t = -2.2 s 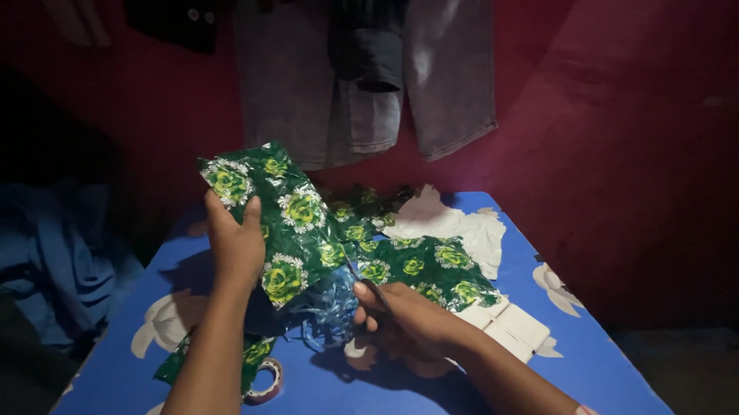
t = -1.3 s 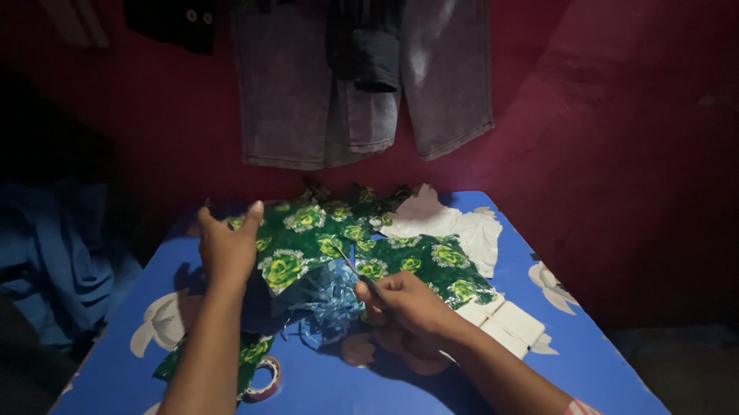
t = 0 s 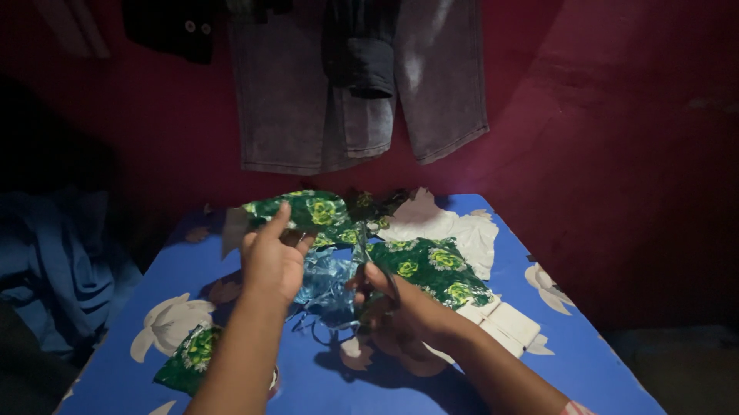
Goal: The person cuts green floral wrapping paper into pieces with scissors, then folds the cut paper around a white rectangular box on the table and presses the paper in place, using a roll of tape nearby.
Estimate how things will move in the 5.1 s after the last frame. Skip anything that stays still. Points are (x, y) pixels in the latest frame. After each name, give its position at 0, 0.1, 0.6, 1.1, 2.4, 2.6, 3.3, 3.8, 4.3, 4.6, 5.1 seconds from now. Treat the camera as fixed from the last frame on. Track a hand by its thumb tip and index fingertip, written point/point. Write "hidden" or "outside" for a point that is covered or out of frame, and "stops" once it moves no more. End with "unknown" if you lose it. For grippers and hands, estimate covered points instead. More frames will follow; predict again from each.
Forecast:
black-handled scissors: (368, 267) (368, 267) (420, 244) (477, 201) (382, 253) (383, 254) (377, 252) (374, 254) (375, 252) stops
green floral wrapping paper piece: (293, 217) (295, 215) (327, 238) (333, 236) (330, 218) (330, 219) (325, 217) stops
left hand: (286, 209)/(289, 207) (285, 209)/(288, 205) (339, 241)/(333, 236) (331, 228)/(325, 224) (338, 217)/(329, 215) (347, 226)/(340, 222) (348, 224)/(338, 221) (346, 230)/(341, 226) (344, 226)/(338, 220) (347, 227)/(340, 220) (351, 230)/(346, 222)
right hand: (371, 265)/(352, 288) (376, 268)/(355, 296) (414, 247)/(460, 276) (493, 187)/(472, 215) (379, 254)/(378, 292) (381, 253)/(378, 293) (375, 255)/(389, 295) (375, 258)/(386, 299) (378, 255)/(400, 291) stops

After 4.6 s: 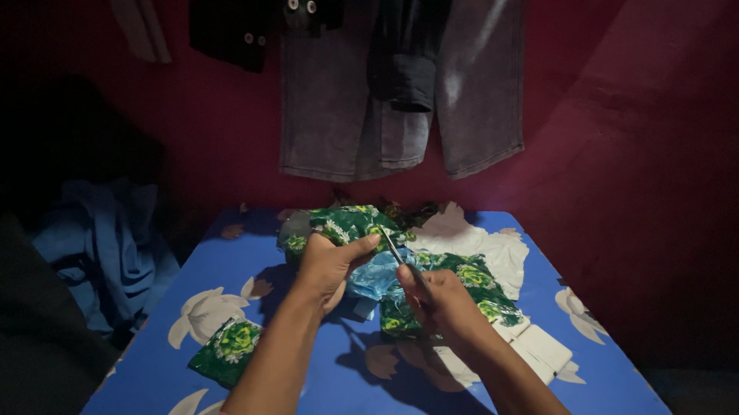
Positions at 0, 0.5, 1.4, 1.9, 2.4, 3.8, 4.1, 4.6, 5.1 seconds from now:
black-handled scissors: (403, 265) (404, 263) (403, 266) (402, 266) (394, 278) stops
green floral wrapping paper piece: (350, 227) (354, 229) (357, 231) (358, 235) (349, 249) (347, 255) (347, 254) (349, 257) (348, 260)
left hand: (377, 239)/(370, 232) (380, 243)/(375, 234) (381, 255)/(379, 243) (380, 263)/(379, 243) (355, 235)/(358, 234) (364, 261)/(363, 251) (364, 266)/(362, 262) (369, 272)/(363, 272) (355, 260)/(356, 263)
right hand: (404, 268)/(427, 306) (408, 268)/(422, 307) (404, 270)/(419, 310) (405, 270)/(429, 304) (388, 286)/(423, 316) (396, 281)/(414, 316) (398, 283)/(417, 320) (398, 280)/(417, 314) (392, 284)/(420, 315)

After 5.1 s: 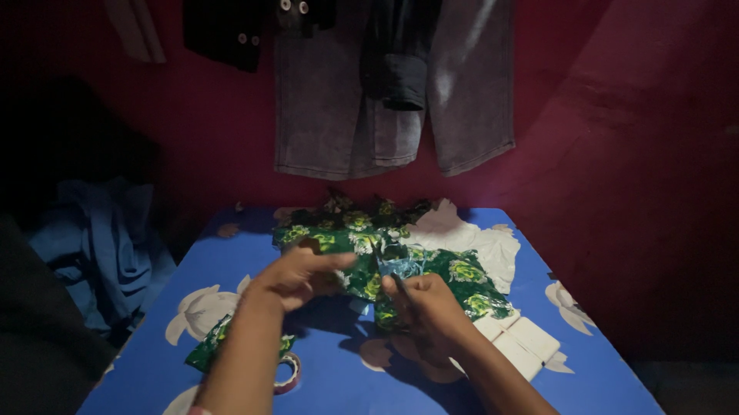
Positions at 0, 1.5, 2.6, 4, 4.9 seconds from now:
black-handled scissors: (390, 277) (388, 282) (391, 275) (392, 276) (388, 292)
green floral wrapping paper piece: (344, 256) (348, 254) (354, 249) (359, 240) (360, 254)
left hand: (352, 256)/(353, 258) (360, 264)/(356, 246) (367, 278)/(367, 251) (356, 248)/(357, 238) (366, 250)/(364, 239)
right hand: (388, 279)/(416, 308) (384, 284)/(402, 318) (394, 280)/(403, 314) (392, 281)/(398, 312) (375, 294)/(386, 313)

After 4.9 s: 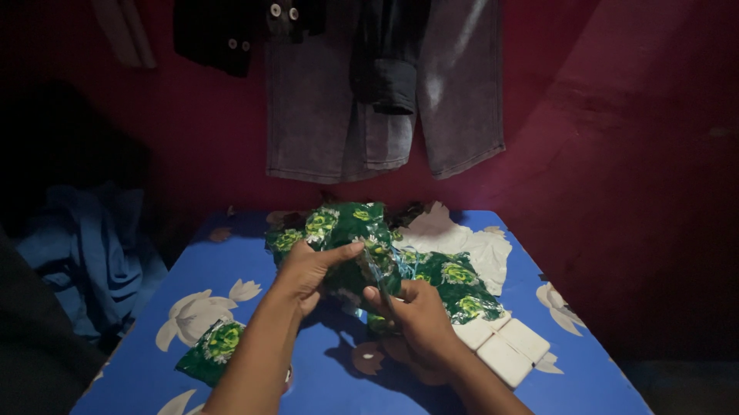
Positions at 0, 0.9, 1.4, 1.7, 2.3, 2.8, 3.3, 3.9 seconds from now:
black-handled scissors: (380, 288) (380, 282) (379, 281) (381, 280) (384, 278) (385, 274) (379, 281) (378, 278)
green floral wrapping paper piece: (352, 251) (343, 254) (346, 257) (350, 258) (355, 260) (358, 264) (356, 270) (355, 271)
left hand: (358, 248)/(356, 237) (357, 250)/(357, 238) (356, 260)/(359, 249) (359, 264)/(362, 253) (365, 271)/(369, 260) (368, 276)/(370, 259) (357, 242)/(352, 238) (354, 238)/(354, 234)
right hand: (367, 290)/(378, 309) (369, 286)/(385, 306) (374, 288)/(373, 304) (376, 287)/(383, 308) (380, 285)/(389, 311) (381, 281)/(388, 307) (370, 286)/(374, 305) (371, 288)/(377, 311)

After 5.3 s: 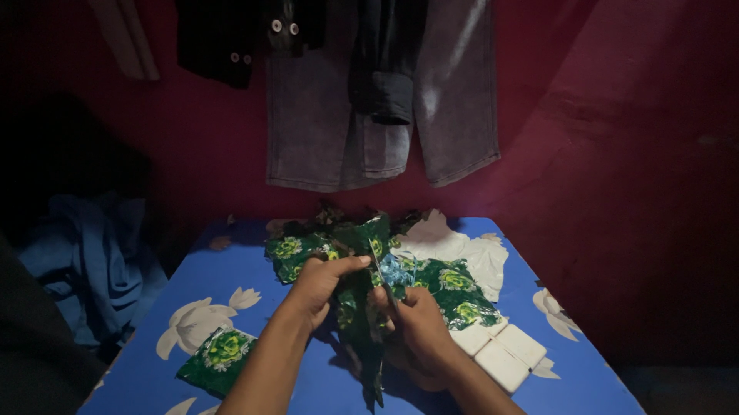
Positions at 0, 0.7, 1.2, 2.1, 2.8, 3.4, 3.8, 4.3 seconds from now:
black-handled scissors: (385, 285) (380, 288) (380, 288) (384, 286) (382, 285) (382, 279) (368, 260) (383, 273)
green floral wrapping paper piece: (360, 288) (359, 298) (358, 303) (356, 311) (351, 315) (353, 310) (338, 301) (348, 294)
left hand: (362, 260)/(366, 260) (355, 244)/(352, 248) (357, 250)/(357, 250) (359, 258)/(359, 256) (362, 266)/(362, 260) (340, 248)/(337, 246) (319, 249)/(316, 249) (340, 251)/(339, 247)
right hand: (375, 287)/(379, 314) (367, 293)/(377, 316) (370, 294)/(373, 314) (376, 289)/(376, 316) (375, 289)/(382, 315) (368, 280)/(368, 306) (350, 266)/(356, 285) (361, 278)/(368, 278)

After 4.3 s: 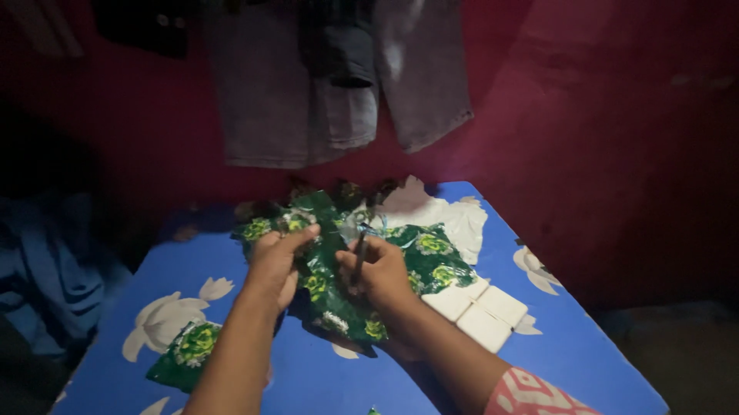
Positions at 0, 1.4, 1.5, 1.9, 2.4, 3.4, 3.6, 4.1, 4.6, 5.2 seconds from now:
black-handled scissors: (361, 247) (365, 271) (363, 271) (367, 251) (436, 232) (366, 216) (366, 283) (392, 248) (444, 195) (377, 250)
green floral wrapping paper piece: (326, 272) (264, 221) (265, 221) (283, 229) (280, 227) (235, 271) stops
green floral wrapping paper piece with white back: (432, 214) (432, 214) (432, 214) (432, 214) (432, 214) (329, 181) (293, 251) (332, 265) (345, 249) (299, 237)
left hand: (314, 229)/(314, 225) (255, 211)/(249, 217) (259, 211)/(251, 217) (275, 223)/(259, 217) (268, 232)/(256, 224) (307, 210)/(342, 221) (279, 223)/(325, 222) (291, 231)/(313, 222) (308, 243)/(286, 209) (294, 234)/(284, 231)
right hand: (339, 255)/(347, 254) (349, 280)/(371, 297) (348, 281)/(368, 298) (348, 266)/(373, 286) (426, 236)/(443, 231) (377, 214)/(370, 194) (370, 266)/(362, 262) (401, 241)/(393, 231) (423, 206)/(441, 185) (350, 264)/(352, 269)

